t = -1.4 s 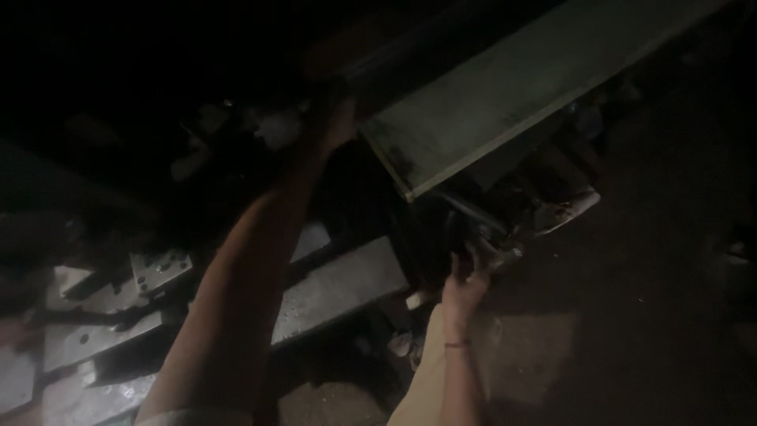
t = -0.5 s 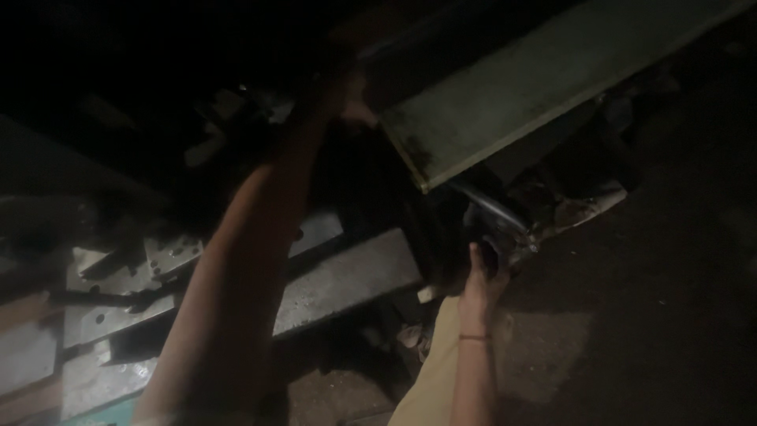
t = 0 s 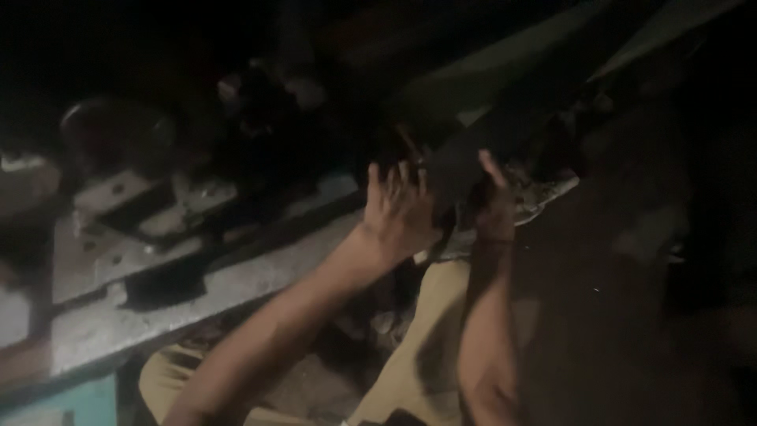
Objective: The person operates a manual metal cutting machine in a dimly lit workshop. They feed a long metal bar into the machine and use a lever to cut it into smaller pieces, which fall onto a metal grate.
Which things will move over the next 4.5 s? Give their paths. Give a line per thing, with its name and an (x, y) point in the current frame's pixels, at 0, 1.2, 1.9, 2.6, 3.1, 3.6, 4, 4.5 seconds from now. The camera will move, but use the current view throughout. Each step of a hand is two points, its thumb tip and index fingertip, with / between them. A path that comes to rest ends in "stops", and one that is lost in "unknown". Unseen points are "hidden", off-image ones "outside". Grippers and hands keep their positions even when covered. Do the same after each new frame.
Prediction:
long flat dark metal strip: (556, 89) (505, 224) (516, 208) (548, 162) (528, 77) (497, 29) (497, 45) (486, 44)
left hand: (438, 224)/(419, 167) (325, 380)/(358, 339) (383, 304)/(395, 269) (354, 290)/(369, 271) (386, 160)/(414, 192) (387, 128)/(385, 118) (377, 157)/(368, 149) (366, 149)/(357, 144)
right hand: (507, 161)/(487, 156) (561, 155)/(560, 170) (533, 155)/(536, 171) (673, 100)/(661, 75) (646, 44)/(608, 22) (604, 15)/(579, 1) (570, 7)/outside outside

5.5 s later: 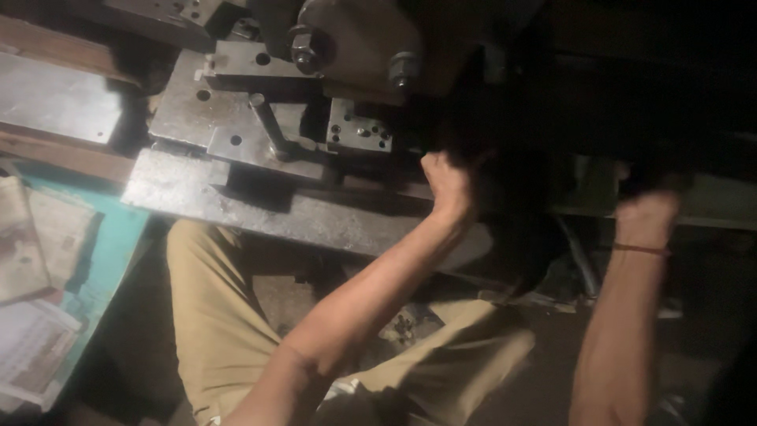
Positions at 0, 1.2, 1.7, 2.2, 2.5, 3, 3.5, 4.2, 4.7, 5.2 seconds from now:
long flat dark metal strip: (639, 128) (655, 140) (676, 136) (661, 133) stops
left hand: (478, 145)/(473, 136) (441, 144)/(455, 164) (439, 140)/(460, 139) (435, 140)/(454, 146) (438, 139)/(456, 149) (443, 142)/(458, 155) (447, 143)/(459, 157) stops
right hand: (684, 151)/(663, 135) (679, 153)/(661, 134) (642, 142)/(627, 126) (633, 147)/(623, 135) (643, 144)/(631, 133) (652, 148)/(633, 133) (654, 151)/(637, 135) (656, 155)/(647, 139) stops

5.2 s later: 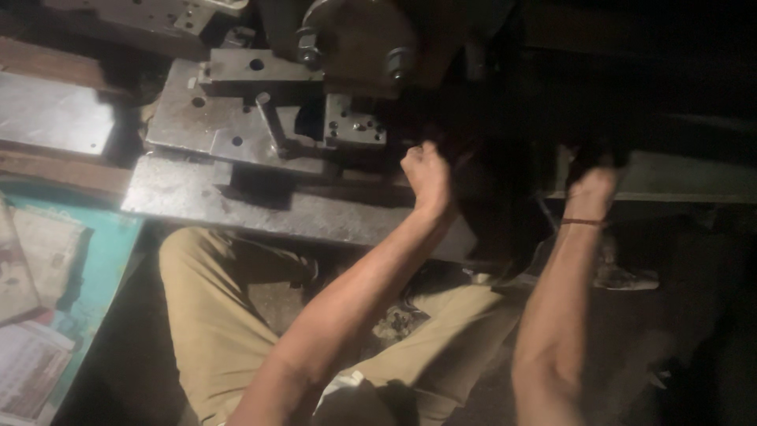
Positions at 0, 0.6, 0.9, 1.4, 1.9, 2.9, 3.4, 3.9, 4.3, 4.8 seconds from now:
long flat dark metal strip: (615, 120) (611, 125) (609, 123) (615, 121) (614, 118) (600, 118) (603, 120) (598, 121) (600, 126) (598, 120)
left hand: (429, 140)/(441, 152) (428, 143)/(446, 143) (426, 141)/(442, 147) (430, 140)/(451, 147) (440, 150)/(452, 141) (449, 141)/(465, 140) (429, 144)/(449, 147) (432, 148)/(447, 163) (431, 150)/(447, 163) (432, 149)/(442, 154)
right hand: (618, 140)/(607, 125) (615, 137)/(601, 123) (619, 138)/(606, 122) (617, 133)/(603, 122) (620, 142)/(606, 131) (644, 126)/(638, 109) (642, 140)/(631, 120) (641, 141)/(626, 121) (631, 139)/(623, 123) (641, 137)/(620, 119)

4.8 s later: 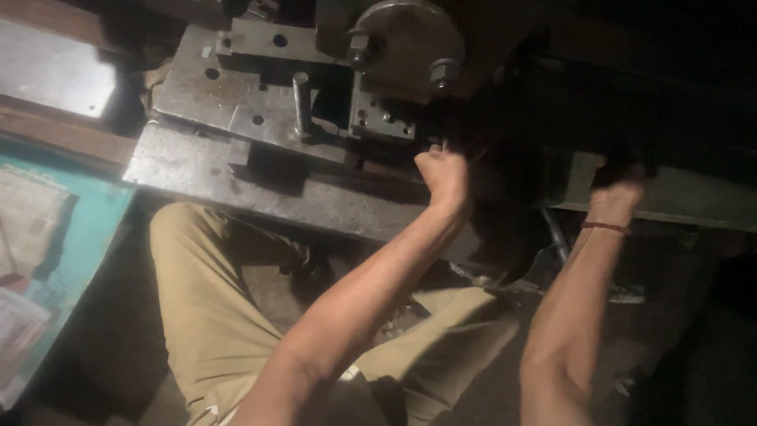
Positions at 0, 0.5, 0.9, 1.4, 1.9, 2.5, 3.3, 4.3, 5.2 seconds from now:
long flat dark metal strip: (615, 129) (603, 127) (596, 130) (588, 133) (586, 133) (590, 132) (589, 132) (580, 127) (584, 129)
left hand: (449, 141)/(459, 148) (475, 135)/(483, 141) (472, 138)/(486, 136) (465, 127)/(477, 156) (478, 145)/(475, 149) (482, 150)/(481, 155) (485, 157)/(466, 149) (483, 150)/(481, 165) (458, 151)/(467, 158)
right hand: (650, 150)/(630, 131) (666, 140)/(654, 119) (658, 147)/(646, 134) (643, 144)/(636, 125) (626, 133)/(628, 121) (603, 145)/(620, 122) (627, 148)/(619, 129) (648, 138)/(636, 124) (644, 151)/(632, 138)

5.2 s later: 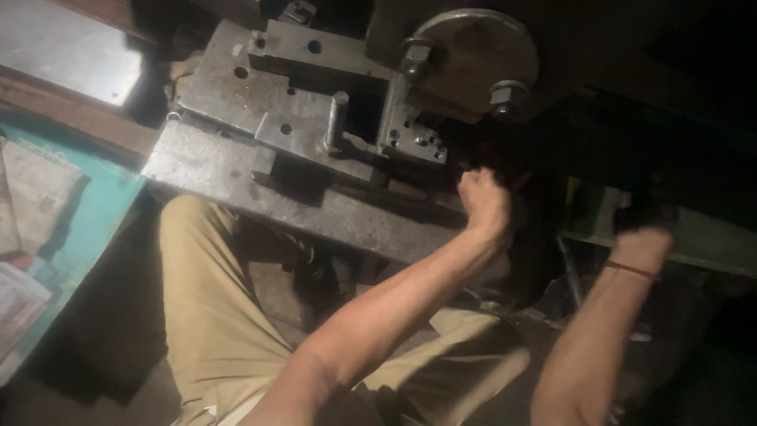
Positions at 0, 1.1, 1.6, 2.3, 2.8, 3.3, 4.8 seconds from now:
long flat dark metal strip: (615, 159) (612, 169) (615, 164) (610, 159) (610, 156) (608, 160) (598, 157)
left hand: (485, 169)/(492, 177) (476, 166)/(489, 180) (480, 165)/(494, 180) (477, 159)/(482, 184) (479, 154)/(482, 178) (479, 154)/(484, 177) (482, 158)/(482, 164)
right hand: (672, 186)/(660, 171) (673, 189)/(659, 167) (679, 197)/(669, 177) (678, 187)/(667, 165) (689, 191)/(668, 167) (670, 183)/(656, 163) (649, 187)/(639, 161)

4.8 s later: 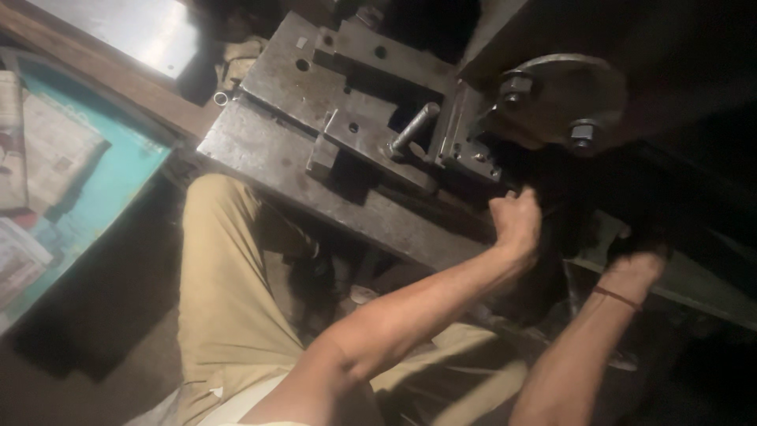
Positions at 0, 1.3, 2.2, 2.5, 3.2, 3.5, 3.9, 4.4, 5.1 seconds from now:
long flat dark metal strip: (633, 198) (612, 195) (583, 193) (588, 175) (583, 179) (579, 182) (575, 180) (574, 177) (569, 173)
left hand: (530, 184)/(525, 189) (465, 88)/(450, 55) (464, 94)/(453, 59) (444, 116)/(436, 97) (468, 83)/(461, 78) (467, 77)/(458, 69) (462, 81)/(456, 55) (460, 77)/(453, 58) (455, 68)/(447, 53)
right hand: (671, 230)/(661, 205) (639, 223)/(634, 200) (606, 213)/(605, 199) (626, 213)/(620, 193) (610, 197)/(607, 187) (611, 210)/(612, 194) (619, 211)/(617, 194) (636, 223)/(631, 199) (617, 194)/(616, 176)

